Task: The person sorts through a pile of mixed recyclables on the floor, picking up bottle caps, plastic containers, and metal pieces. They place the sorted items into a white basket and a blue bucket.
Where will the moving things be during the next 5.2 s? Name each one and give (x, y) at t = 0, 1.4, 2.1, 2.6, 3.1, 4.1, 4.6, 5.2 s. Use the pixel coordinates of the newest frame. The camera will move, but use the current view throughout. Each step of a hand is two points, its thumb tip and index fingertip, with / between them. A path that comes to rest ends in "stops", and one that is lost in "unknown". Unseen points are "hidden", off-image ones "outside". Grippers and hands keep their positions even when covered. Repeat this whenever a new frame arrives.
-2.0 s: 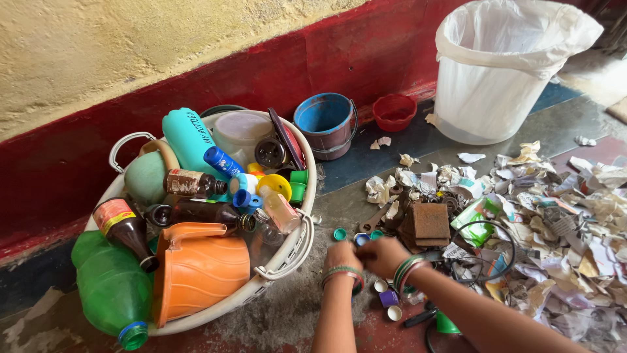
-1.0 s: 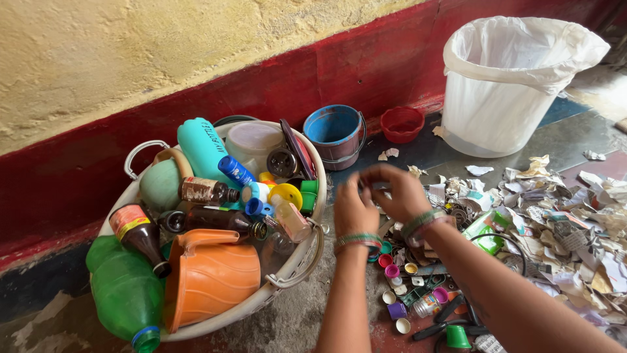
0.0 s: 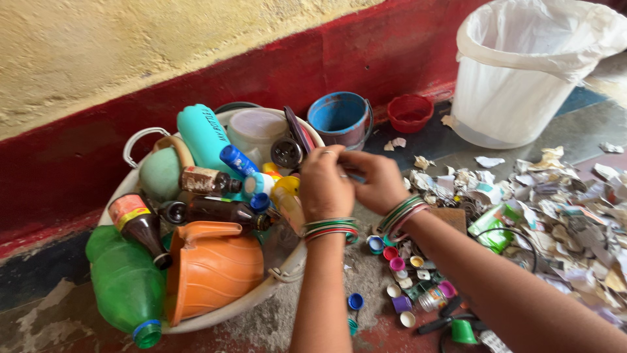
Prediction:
dark blue bottle cap: (355, 301) (353, 175) (324, 175) (307, 176) stops
teal ribbed cap: (351, 327) (351, 327) (351, 327) (351, 327) (351, 327) (351, 327) (361, 326) (370, 326)
purple cap: (402, 304) (402, 304) (402, 304) (402, 304) (402, 298) (279, 180) (288, 172) (288, 172)
left hand: (338, 168)/(340, 149) (358, 180)/(353, 162) (328, 161)/(321, 156) (381, 245)/(378, 245) (385, 291)/(378, 288) (285, 173)/(283, 170) (364, 205)/(369, 203) (367, 284)/(365, 280)
right hand: (345, 178)/(337, 156) (365, 172)/(357, 166) (338, 183)/(331, 167) (397, 265)/(391, 255) (404, 305)/(399, 291) (324, 190)/(310, 165) (355, 232)/(361, 223) (375, 322)/(363, 312)

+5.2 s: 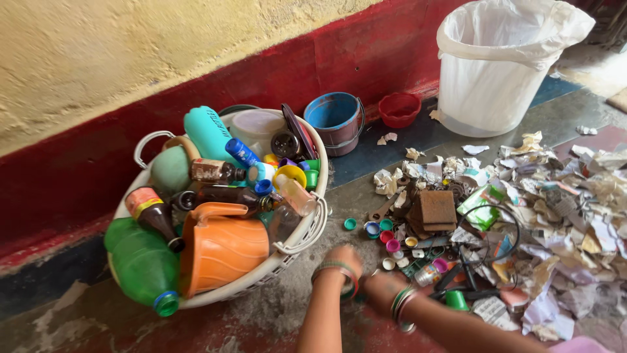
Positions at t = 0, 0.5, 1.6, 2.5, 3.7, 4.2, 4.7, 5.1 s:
teal ribbed cap: (361, 294) hidden hidden (292, 153) stops
small clear bottle: (427, 276) (427, 276) (427, 276) (411, 266) (264, 148) (271, 146) stops
blue cap with pale inside: (371, 228) (371, 228) (371, 228) (371, 228) (371, 228) (371, 228) (364, 225) (359, 222)
left hand: (357, 263)/(356, 261) (360, 149)/(348, 158) (291, 141)/(293, 134) (398, 255)/(398, 255) (264, 151)/(252, 130) (322, 148)/(325, 143) (356, 210)/(358, 202) (361, 230)/(358, 216)
right hand: (365, 296)/(355, 289) (360, 161)/(363, 141) (321, 150)/(319, 141) (424, 270)/(407, 253) (303, 167)/(288, 155) (335, 157)/(328, 147) (365, 212)/(359, 208) (369, 231)/(363, 227)

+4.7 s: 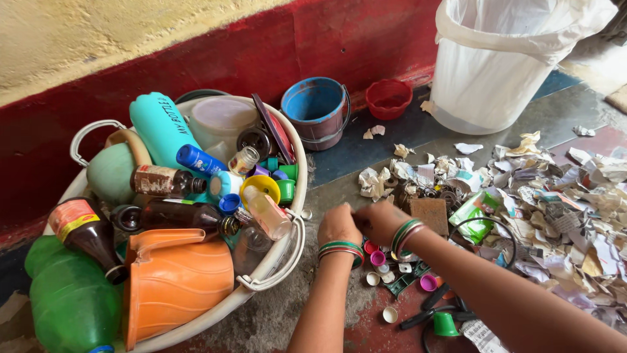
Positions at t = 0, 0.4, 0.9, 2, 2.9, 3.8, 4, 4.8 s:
blue cap with pale inside: (354, 234) (352, 231) (342, 160) (217, 189) stops
left hand: (351, 225)/(353, 216) (355, 245)/(352, 227) (350, 169)/(335, 146) (350, 186)/(355, 181) (356, 217)/(352, 221) (258, 198)/(249, 177) (270, 192)/(268, 173) (370, 267)/(366, 258)
right hand: (361, 227)/(354, 221) (365, 248)/(358, 242) (362, 151)/(356, 143) (351, 186)/(346, 180) (361, 226)/(358, 217) (277, 218)/(260, 192) (286, 209)/(274, 182) (382, 261)/(371, 248)

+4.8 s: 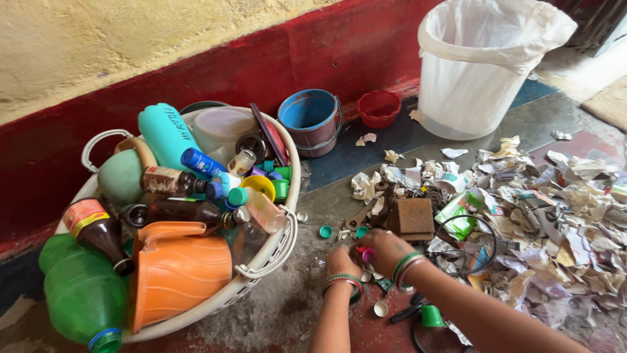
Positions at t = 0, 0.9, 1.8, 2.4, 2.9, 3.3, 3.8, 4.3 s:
small pink cap: (368, 255) (316, 186) (228, 201) stops
white bottle cap: (365, 276) (365, 276) (365, 276) (365, 276) (356, 235) (348, 199) hidden hidden
left hand: (359, 265)/(355, 256) (321, 198)/(307, 182) (322, 211)/(324, 199) (351, 259)/(350, 252) (355, 239)/(347, 231) (355, 203)/(349, 193) (246, 212)/(227, 204) (309, 222)/(302, 214)
right hand: (368, 257)/(359, 246) (321, 190)/(320, 187) (338, 210)/(334, 201) (375, 271)/(364, 260) (358, 255)/(353, 239) (359, 213)/(358, 192) (287, 228)/(283, 202) (349, 233)/(344, 225)

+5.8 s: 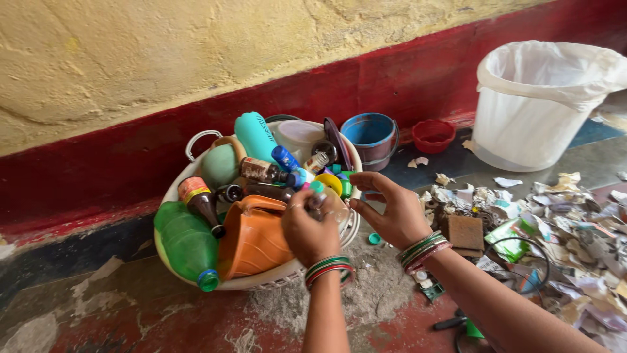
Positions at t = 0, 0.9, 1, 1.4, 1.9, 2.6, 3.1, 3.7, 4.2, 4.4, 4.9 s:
small green plastic cup: (472, 329) (472, 329) (459, 312) (452, 268) (439, 186) (332, 157) (314, 152) (299, 148) stops
left hand: (331, 200)/(312, 193) (446, 257)/(439, 252) (441, 254)/(434, 250) (441, 233)/(434, 231) (444, 149)/(447, 152) (351, 156)/(338, 150) (295, 141)/(278, 139) (369, 139)/(368, 135) (372, 225)/(369, 225) (370, 237)/(371, 236) (382, 227)/(387, 216)
right hand: (352, 204)/(353, 176) (452, 310)/(467, 291) (450, 317)/(466, 295) (437, 253)/(448, 249) (439, 161)/(442, 157) (380, 145)/(381, 149) (335, 136)/(336, 134) (377, 166)/(379, 160) (386, 218)/(384, 215) (387, 216)/(384, 213) (401, 202)/(400, 200)

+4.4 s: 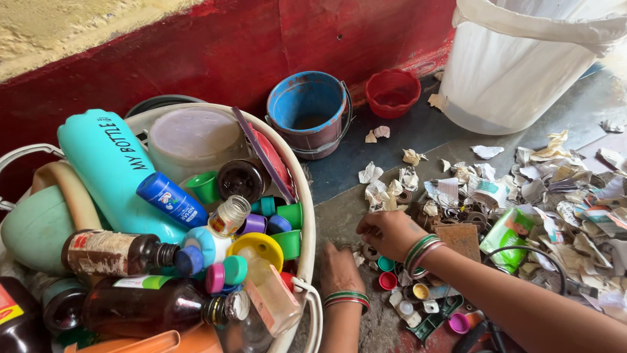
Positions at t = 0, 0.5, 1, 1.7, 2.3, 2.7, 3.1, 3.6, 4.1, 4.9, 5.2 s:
teal bottle cap: hidden hidden (312, 251) (232, 244) (168, 239) stops
left hand: (344, 261)/(345, 257) (362, 258)/(368, 241) (311, 257)/(319, 238) (204, 211)/(213, 201) (470, 290)/(469, 282) (520, 296)/(518, 288) (520, 306)/(514, 298) (444, 292)/(441, 289) (439, 235)/(435, 246) (216, 181)/(205, 165) (404, 225)/(404, 218)
right hand: (367, 237)/(362, 230) (389, 227)/(386, 219) (366, 242)/(351, 221) (435, 241)/(421, 227) (489, 310)/(488, 301) (537, 319)/(529, 308) (525, 325)/(523, 307) (469, 333)/(477, 323) (448, 273)/(456, 260) (308, 251)/(309, 233) (397, 254)/(402, 239)

